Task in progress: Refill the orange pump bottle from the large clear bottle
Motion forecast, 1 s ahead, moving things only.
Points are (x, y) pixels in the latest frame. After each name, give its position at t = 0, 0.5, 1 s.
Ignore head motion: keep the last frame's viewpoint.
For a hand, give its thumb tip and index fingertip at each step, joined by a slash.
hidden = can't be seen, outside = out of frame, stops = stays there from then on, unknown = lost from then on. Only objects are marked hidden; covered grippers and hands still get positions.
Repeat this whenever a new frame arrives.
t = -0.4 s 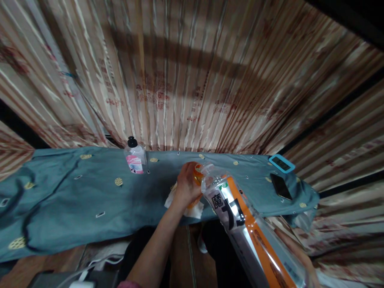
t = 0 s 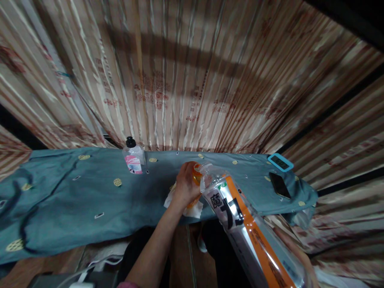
right hand: (280, 245)/(272, 234) (270, 285)/(284, 234) outside/(278, 237)

